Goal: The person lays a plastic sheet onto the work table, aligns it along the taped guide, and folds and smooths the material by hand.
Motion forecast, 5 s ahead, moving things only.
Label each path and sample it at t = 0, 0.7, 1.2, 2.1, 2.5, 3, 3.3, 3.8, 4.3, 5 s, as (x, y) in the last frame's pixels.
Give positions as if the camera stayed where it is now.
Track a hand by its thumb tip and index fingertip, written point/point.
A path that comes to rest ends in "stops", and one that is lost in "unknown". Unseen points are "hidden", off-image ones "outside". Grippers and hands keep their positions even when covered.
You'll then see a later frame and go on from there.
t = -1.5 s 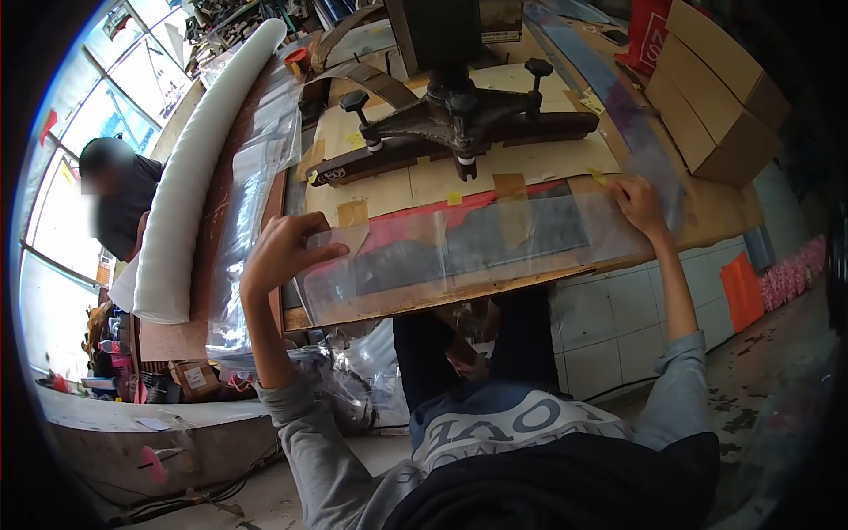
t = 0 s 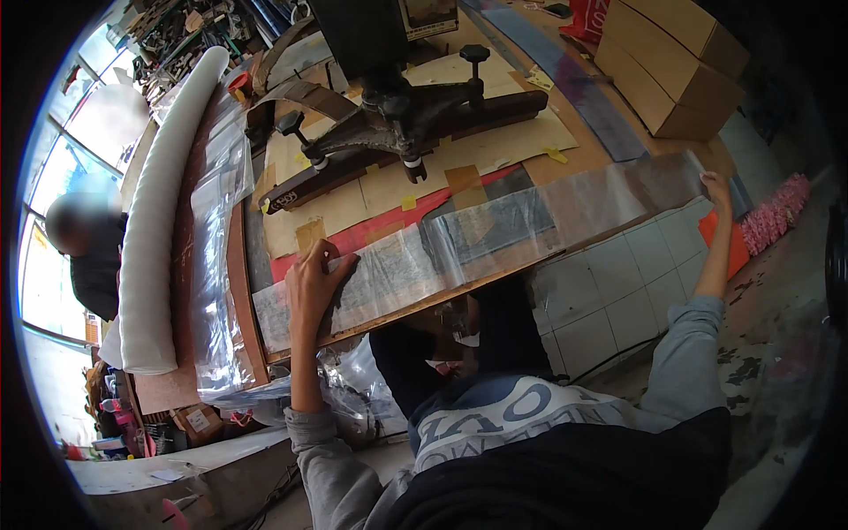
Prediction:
long translucent plastic strip: (497, 232) (477, 247) (478, 251) (476, 254) (482, 250) stops
clear glossy plastic sheet: (457, 244) (403, 272) (415, 266) (425, 264) (433, 258) (452, 250) (561, 225) (497, 242) (482, 268) (493, 251)
left hand: (352, 258)/(330, 256) (337, 282)/(334, 259) (340, 290)/(339, 266) (329, 285)/(316, 273) (339, 309)/(329, 316) (379, 284)/(373, 245) (394, 297)/(392, 263) (491, 306)/(417, 247) (397, 267)/(445, 252) (439, 242)/(451, 207)
right hand: (702, 171)/(700, 174) (413, 236)/(412, 220) (364, 269)/(363, 250) (359, 272)/(354, 256) (361, 266)/(359, 257) (458, 195)/(446, 195) (692, 197)/(684, 195) (503, 224)/(501, 211) (484, 254)/(485, 241) (515, 177)/(504, 191)

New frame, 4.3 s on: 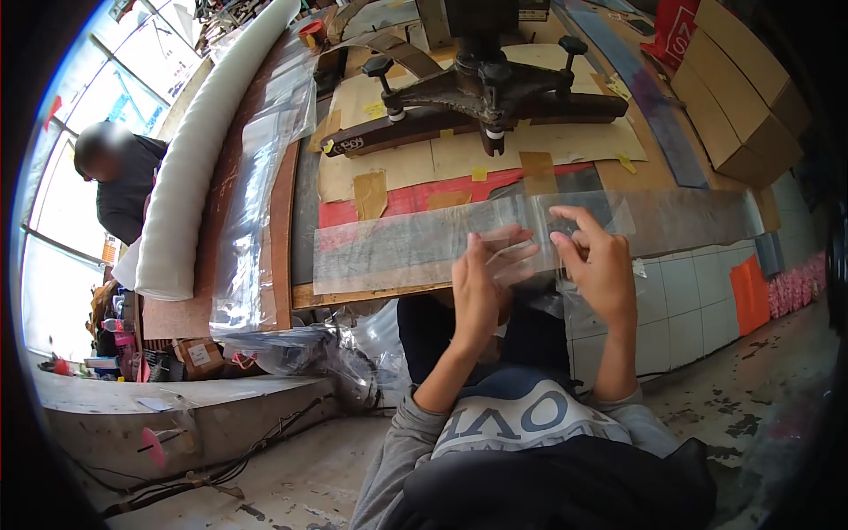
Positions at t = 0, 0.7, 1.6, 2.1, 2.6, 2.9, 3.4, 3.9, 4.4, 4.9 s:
clear glossy plastic sheet: (550, 252) (576, 234) (583, 254) (572, 269) (543, 267) (511, 248) (510, 244) stops
left hand: (467, 231)/(515, 228) (535, 209)/(546, 180) (579, 303)/(534, 228) (564, 304)/(553, 247) (522, 289)/(519, 263) (486, 210)/(480, 202) (478, 198)/(478, 202) (471, 196)/(478, 195) (479, 197)/(478, 195) (484, 200)/(476, 198)
right hand: (554, 238)/(556, 227) (613, 167)/(596, 179) (609, 178)/(601, 167) (574, 219)/(559, 171) (535, 203)/(530, 184) (529, 194)/(523, 178) (527, 193)/(521, 175) (524, 177)/(519, 162) stops

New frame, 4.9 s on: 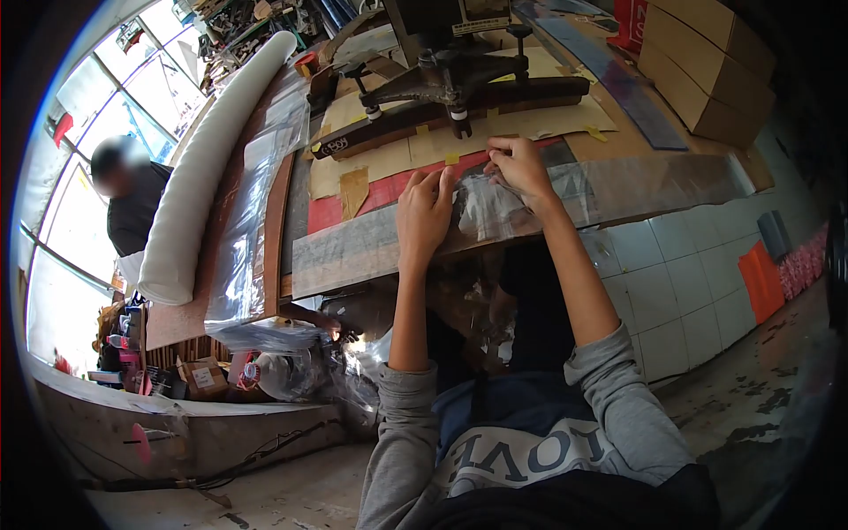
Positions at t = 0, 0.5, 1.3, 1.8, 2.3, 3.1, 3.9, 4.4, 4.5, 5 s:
clear glossy plastic sheet: (488, 212) (490, 213) (494, 213) (494, 214) (494, 212) (496, 211) (490, 213) (506, 233) stops
left hand: (450, 171)/(447, 175) (452, 178)/(445, 172) (454, 180)/(448, 176) (452, 180)/(447, 175) (454, 182)/(448, 176) (452, 181)/(446, 175) (448, 173)/(440, 161) (460, 205)/(468, 203) (464, 207)/(471, 208) (458, 201)/(464, 199)

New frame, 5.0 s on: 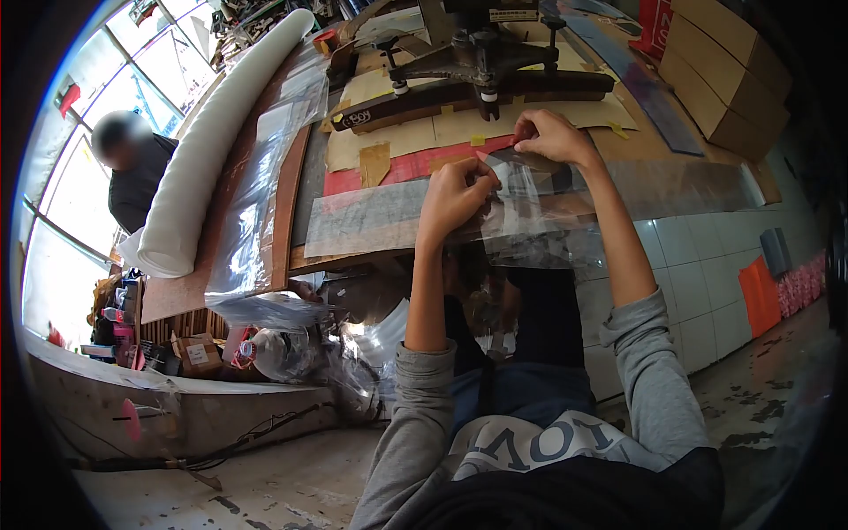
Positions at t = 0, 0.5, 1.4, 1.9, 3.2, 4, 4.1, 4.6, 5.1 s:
clear glossy plastic sheet: (530, 219) (530, 224) (515, 204) (518, 204) (518, 190) (512, 195) (512, 194) (513, 193) (515, 184)
left hand: (485, 180)/(490, 180) (483, 184)/(490, 168) (477, 151)/(471, 134) (469, 157)/(480, 138) (465, 138)/(468, 117) (463, 138)/(467, 116) (463, 138)/(467, 115) (461, 137)/(465, 114) (479, 143)/(472, 130)
right hand: (517, 150)/(518, 135) (523, 162)/(523, 135) (521, 145)/(510, 136) (546, 126)/(530, 114) (532, 125)/(520, 115) (533, 127)/(520, 112) (532, 127)/(519, 112) (530, 124)/(520, 114) (521, 127)/(519, 125)

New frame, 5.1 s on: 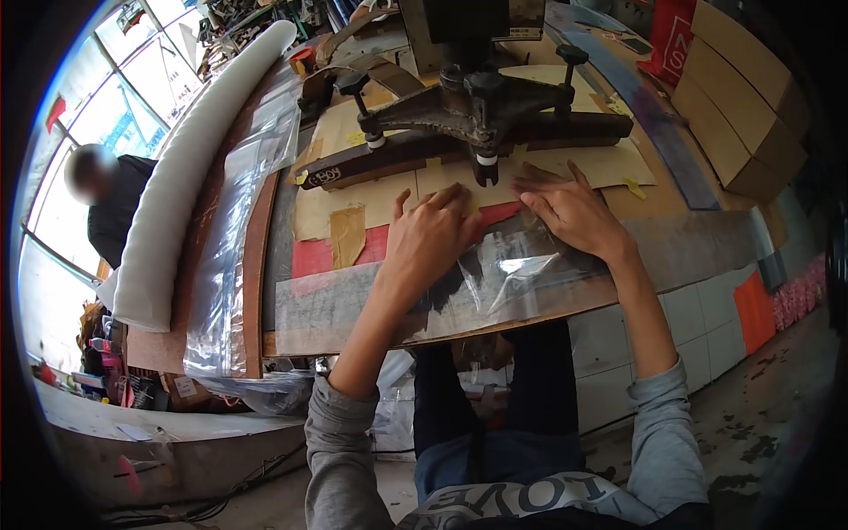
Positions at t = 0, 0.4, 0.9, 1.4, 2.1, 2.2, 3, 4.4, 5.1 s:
left hand: (472, 217)/(464, 196) (476, 218)/(463, 189) (471, 217)/(462, 186) (472, 211)/(462, 181) (470, 210)/(460, 178) (470, 210)/(461, 178) (468, 210)/(462, 179) (457, 224)/(458, 210) (422, 298)/(401, 245)
right hand: (525, 198)/(521, 188) (527, 199)/(519, 191) (524, 197)/(517, 185) (523, 192)/(514, 174) (524, 193)/(515, 171) (524, 192)/(514, 171) (525, 193)/(515, 172) (524, 196)/(521, 183) (526, 191)/(528, 208)

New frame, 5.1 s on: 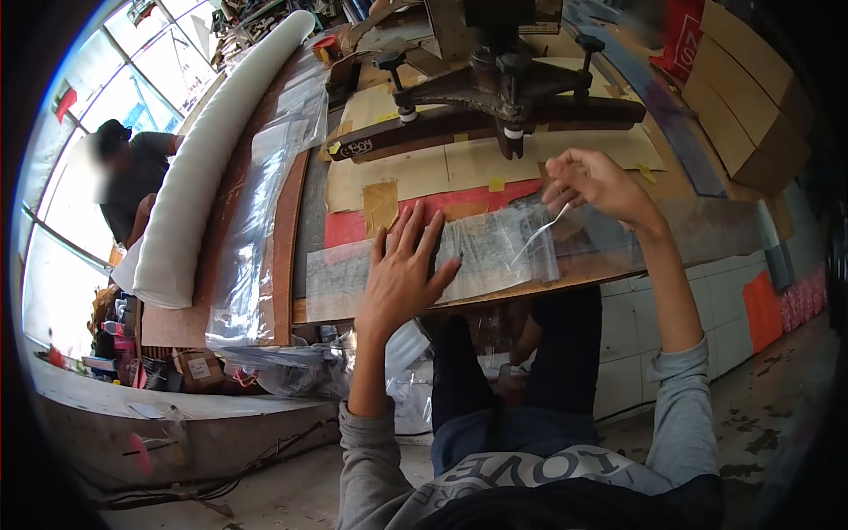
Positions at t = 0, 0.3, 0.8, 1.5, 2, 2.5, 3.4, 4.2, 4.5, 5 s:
clear glossy plastic sheet: (530, 238) (538, 238) (590, 265) (607, 255) (568, 262) (563, 264) (543, 264) (532, 258) (499, 260) (467, 269)
left hand: (453, 263)/(434, 213) (455, 258)/(436, 213) (449, 259)/(435, 216) (458, 253)/(449, 219) (565, 233)/(557, 216) (552, 225)/(542, 222) (514, 246)/(515, 210) (513, 231)/(488, 217) (426, 264)/(402, 242) (325, 280)/(312, 284)
right hand: (551, 164)/(551, 181) (569, 241)/(555, 239) (663, 307)/(659, 303) (640, 240)/(648, 212) (576, 247)/(580, 225) (579, 237)/(584, 234) (539, 235)/(540, 211) (541, 220)/(546, 214) stops

